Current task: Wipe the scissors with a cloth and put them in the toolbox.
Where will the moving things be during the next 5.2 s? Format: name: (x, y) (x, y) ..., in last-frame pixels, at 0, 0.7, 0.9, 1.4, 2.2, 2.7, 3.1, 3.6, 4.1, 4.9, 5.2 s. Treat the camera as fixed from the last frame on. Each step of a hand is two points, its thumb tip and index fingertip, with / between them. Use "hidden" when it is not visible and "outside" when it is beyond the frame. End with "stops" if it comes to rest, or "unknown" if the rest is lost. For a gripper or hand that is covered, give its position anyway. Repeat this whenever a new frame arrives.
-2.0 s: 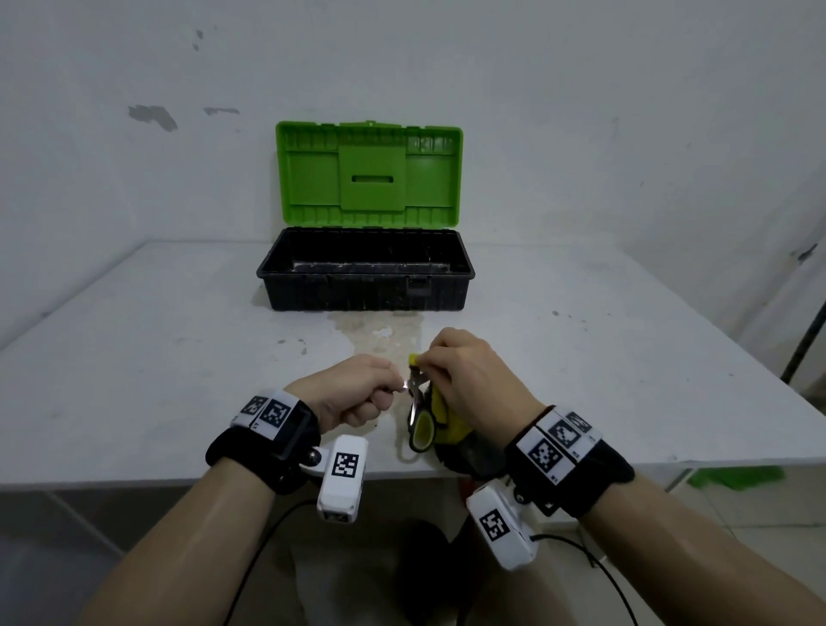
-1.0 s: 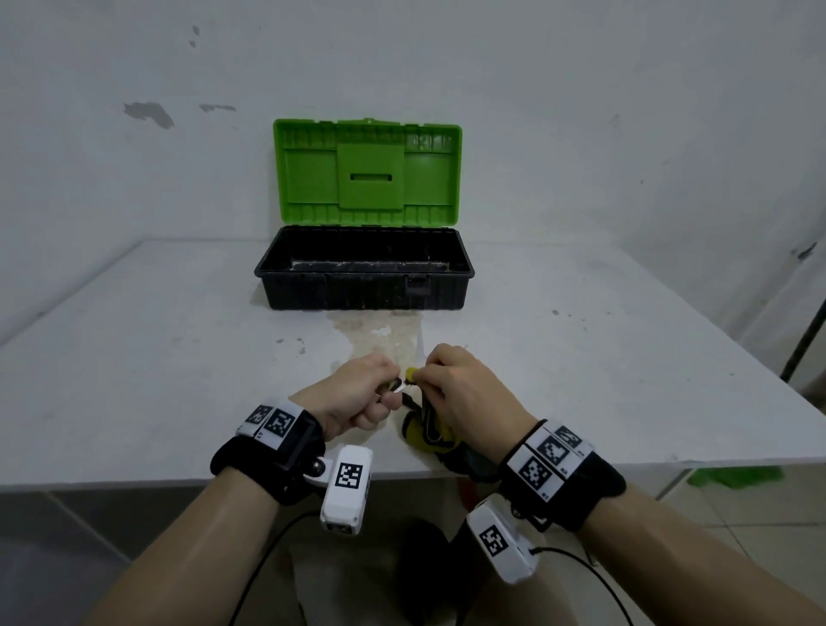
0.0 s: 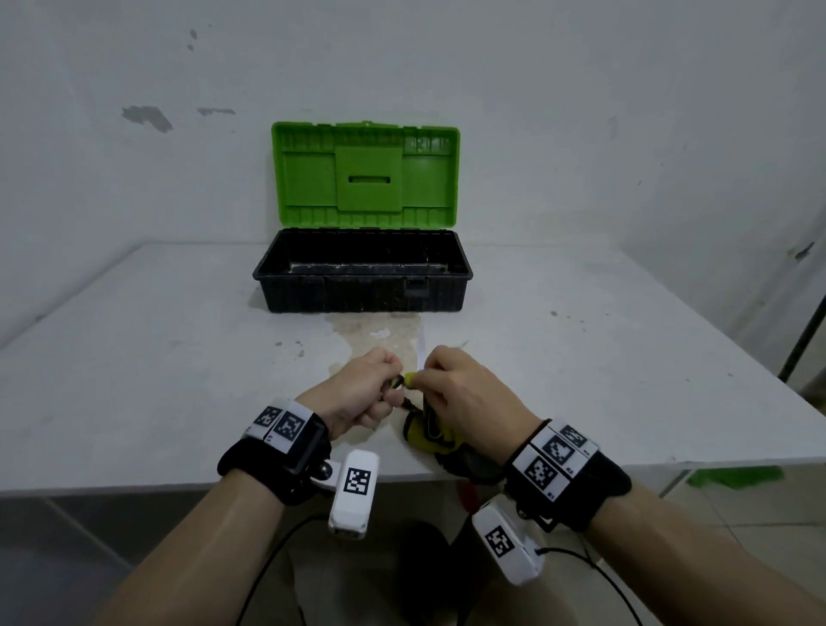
scissors with black and yellow-green handles: (404, 385) (415, 366) (416, 351) (383, 339) (366, 341) (371, 346) (402, 363) (408, 367) (413, 363) (407, 361) (416, 356)
yellow and dark grey cloth: (441, 438) (448, 437) (462, 427) (468, 405) (460, 406) (469, 401) (457, 405) (464, 402) (464, 408) (471, 398) (456, 411)
left hand: (395, 364)/(397, 371) (388, 357)/(404, 361) (396, 350)/(411, 356) (380, 343)/(399, 340) (381, 337)/(375, 343) (373, 342)/(373, 358) (399, 353)/(401, 372) (405, 361)/(405, 381) (411, 357)/(409, 375) (406, 356)/(402, 372) (414, 352)/(412, 368)
right hand: (424, 387)/(417, 388) (428, 391)/(420, 391) (441, 362)/(435, 360) (467, 320)/(463, 321) (448, 334)/(442, 326) (467, 318)/(444, 315) (425, 345)/(423, 332) (450, 332)/(442, 335) (434, 345)/(430, 347) (469, 323)/(461, 328) (436, 345)/(430, 347)

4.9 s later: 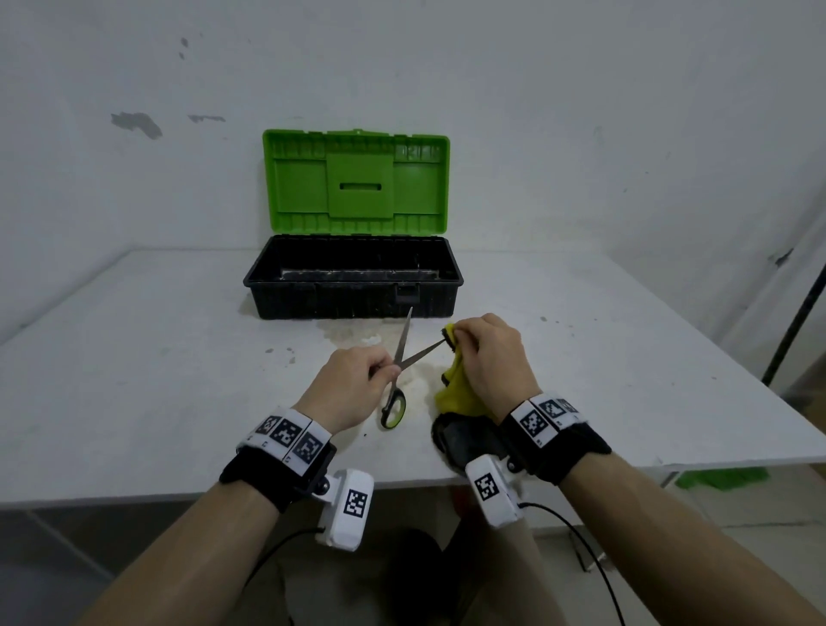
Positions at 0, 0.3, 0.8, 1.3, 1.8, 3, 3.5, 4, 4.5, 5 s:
scissors with black and yellow-green handles: (398, 368) (407, 363) (393, 371) (394, 396) (403, 393) (407, 393) (403, 377) (400, 391) (396, 387) (403, 383)
yellow and dark grey cloth: (462, 404) (447, 417) (474, 402) (444, 427) (445, 430) (442, 435) (456, 458) (445, 447) (443, 445) (445, 434)
left hand: (397, 363)/(393, 378) (405, 358)/(403, 374) (390, 369)/(386, 375) (392, 389)/(393, 399) (397, 390)/(402, 399) (400, 382)/(403, 397) (393, 373)/(397, 389) (380, 369)/(383, 378) (377, 364)/(381, 375) (374, 362)/(377, 375)
right hand: (460, 330)/(451, 334) (427, 352)/(421, 354) (459, 329)/(454, 326) (400, 379)/(399, 384) (408, 378)/(408, 381) (410, 375)/(404, 383) (402, 400)/(396, 407) (405, 380)/(401, 387) (403, 373)/(408, 386) (429, 362)/(432, 379)

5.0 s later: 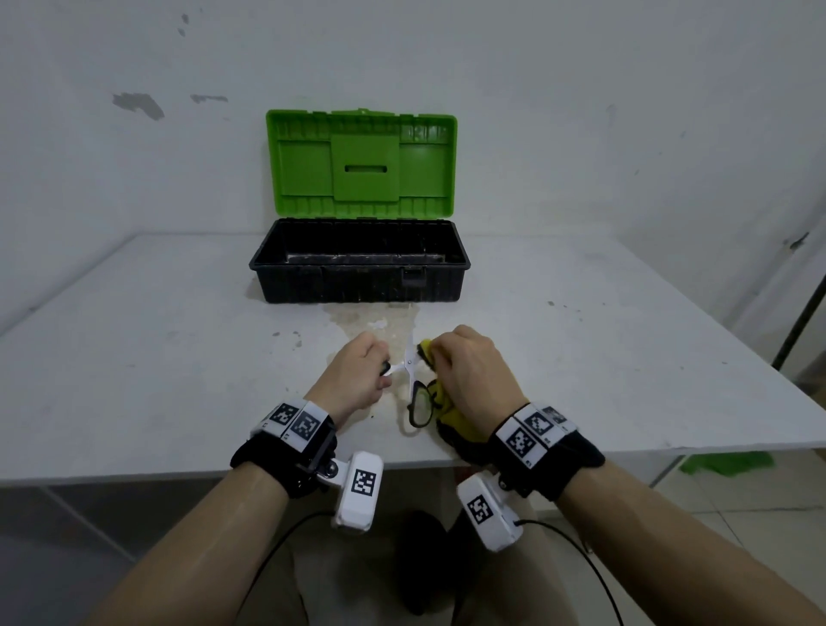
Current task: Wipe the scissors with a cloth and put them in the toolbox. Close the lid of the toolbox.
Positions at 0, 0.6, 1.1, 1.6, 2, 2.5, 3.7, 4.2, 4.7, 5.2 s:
scissors with black and yellow-green handles: (410, 365) (404, 308) (425, 287) (436, 280) (439, 273) (424, 268) hidden hidden (292, 266) (292, 266)
yellow and dark grey cloth: (452, 417) (468, 416) (518, 308) (519, 328) stops
left hand: (381, 345)/(384, 357) (378, 300)/(383, 315) (401, 279)/(404, 289) (411, 271)/(416, 280) (408, 290)/(416, 282) (414, 297)/(412, 289) (263, 245)/(283, 255) (263, 249)/(281, 260) (270, 174)/(268, 181) (253, 119)/(276, 139)
right hand: (436, 345)/(439, 361) (447, 361)/(441, 364) (514, 245)/(511, 246) (465, 281)/(458, 292) (457, 287)/(455, 291) (433, 284)/(427, 285) (285, 258)/(309, 259) (290, 255)/(305, 254) (449, 164)/(454, 191) (476, 122)/(452, 160)

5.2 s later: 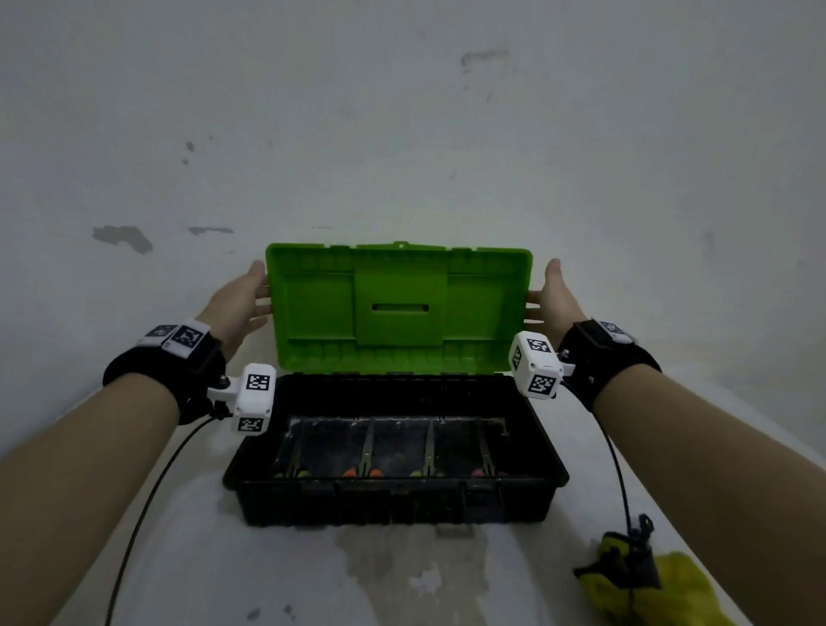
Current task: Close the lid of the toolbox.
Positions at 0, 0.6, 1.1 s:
green toolbox lid: (399, 310) (402, 381) (401, 419)
left hand: (258, 261)/(287, 281) (245, 383)/(241, 395) (248, 462)/(247, 455)
right hand: (555, 261)/(516, 301) (535, 383)/(527, 376) (529, 460)/(531, 420)

